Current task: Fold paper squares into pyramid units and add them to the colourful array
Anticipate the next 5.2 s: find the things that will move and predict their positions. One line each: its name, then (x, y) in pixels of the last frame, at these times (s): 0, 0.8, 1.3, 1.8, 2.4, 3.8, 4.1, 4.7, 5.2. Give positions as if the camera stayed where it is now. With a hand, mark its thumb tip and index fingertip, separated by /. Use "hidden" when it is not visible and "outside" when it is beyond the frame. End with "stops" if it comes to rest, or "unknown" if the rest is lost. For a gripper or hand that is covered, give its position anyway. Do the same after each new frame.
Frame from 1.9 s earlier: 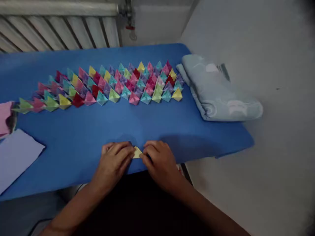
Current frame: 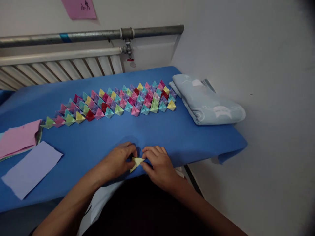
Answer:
yellow folded origami paper: (137, 163) (135, 162) (135, 163) (138, 161) (140, 145) (136, 145) (138, 149) (140, 153) (136, 151)
left hand: (132, 161)/(136, 160) (135, 159)/(133, 160) (134, 158)/(132, 161) (136, 157)/(134, 158) (138, 154)/(139, 149) (139, 149)/(133, 141) (140, 153)/(134, 145) (144, 155)/(139, 164) (138, 148)/(134, 159)
right hand: (143, 160)/(142, 160) (145, 152)/(142, 150) (137, 161)/(138, 159) (140, 161)/(139, 157) (145, 146)/(142, 149) (143, 151)/(139, 150) (140, 149)/(138, 147) (142, 147)/(142, 155) (143, 146)/(141, 147)

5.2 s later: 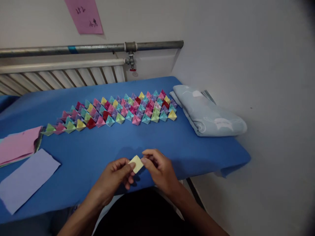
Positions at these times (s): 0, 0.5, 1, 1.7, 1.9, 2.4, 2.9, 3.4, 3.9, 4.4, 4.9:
yellow folded origami paper: (136, 164) (136, 165) (138, 169) (138, 169) (139, 169) (139, 168) (139, 169) (139, 169) (138, 168) (139, 169) (139, 172)
left hand: (138, 161)/(134, 172) (136, 162)/(134, 171) (133, 173)/(138, 167) (133, 172)/(136, 169) (133, 172)/(136, 169) (135, 168)/(136, 168) (135, 165)/(134, 169) (134, 165)/(133, 167) (134, 164)/(130, 164) (133, 164)/(138, 158) (132, 167)/(138, 166)
right hand: (144, 159)/(141, 159) (143, 168)/(135, 169) (144, 175)/(138, 173) (143, 172)/(141, 173) (143, 172)/(142, 172) (143, 166)/(143, 170) (143, 165)/(145, 170) (141, 165)/(144, 170) (145, 165)/(144, 165) (141, 165)/(143, 161) (151, 163)/(151, 161)

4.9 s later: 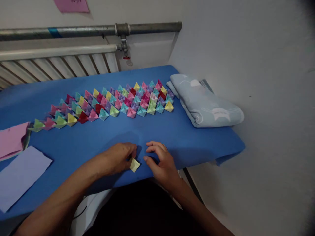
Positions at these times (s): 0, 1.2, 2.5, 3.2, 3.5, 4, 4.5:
yellow folded origami paper: (135, 165) (138, 157) (137, 162) stops
left hand: (128, 161)/(133, 159) (133, 158)/(137, 159) (130, 167)/(136, 165) (132, 166)/(137, 164) (133, 164)/(136, 163) (133, 160)/(134, 161) (133, 162)/(138, 160)
right hand: (147, 156)/(146, 153) (143, 158)/(138, 158) (144, 164)/(140, 165) (142, 164)/(140, 165) (141, 160)/(140, 163) (141, 158)/(143, 161) (141, 157)/(143, 160)

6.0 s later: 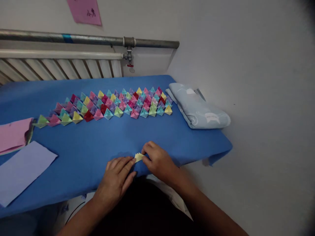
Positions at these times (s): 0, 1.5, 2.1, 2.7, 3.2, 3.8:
yellow folded origami paper: (139, 157) (121, 125) stops
left hand: (134, 171)/(137, 160) (119, 122)/(122, 123) (115, 122)/(117, 125) (120, 124)/(117, 123) (117, 121)/(117, 119) (119, 123)/(122, 121)
right hand: (145, 156)/(143, 156) (125, 126)/(124, 127) (126, 124)/(126, 127) (129, 125)/(128, 127) (127, 125)/(126, 127) (126, 120)/(124, 119)

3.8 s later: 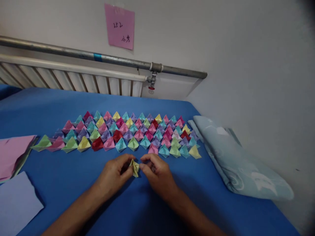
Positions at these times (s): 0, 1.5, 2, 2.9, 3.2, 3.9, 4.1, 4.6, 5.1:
yellow folded origami paper: (135, 168) (136, 172) (134, 167) (132, 170) (132, 174) (136, 169) (136, 171) stops
left hand: (133, 166)/(136, 162) (135, 166)/(136, 170) (134, 161)/(135, 158) (131, 165)/(135, 160) (134, 169)/(136, 169) (135, 163)/(136, 165) (136, 165)/(139, 166) (136, 165)/(140, 164) (136, 164)/(139, 168)
right hand: (143, 164)/(140, 162) (140, 165)/(138, 171) (140, 164)/(141, 163) (142, 168)/(137, 172) (143, 168)/(138, 172) (142, 164)/(137, 164) (141, 164)/(138, 167) (141, 166)/(138, 169) (141, 165)/(139, 170)

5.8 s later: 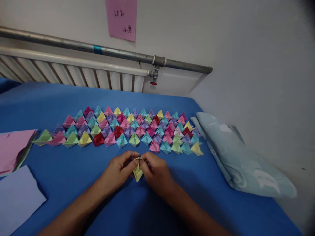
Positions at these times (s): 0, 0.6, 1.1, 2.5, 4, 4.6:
yellow folded origami paper: (138, 170) (135, 164) (136, 173) (137, 174) (134, 177) (134, 178)
left hand: (140, 160)/(141, 160) (139, 159)/(139, 159) (138, 163)/(142, 163) (130, 157)/(126, 163) (132, 171)/(128, 175) (131, 170)/(129, 173)
right hand: (142, 160)/(141, 166) (144, 161)/(142, 155) (140, 171)/(134, 169) (145, 168)/(141, 168) (138, 169)/(137, 171) (137, 169)/(137, 172)

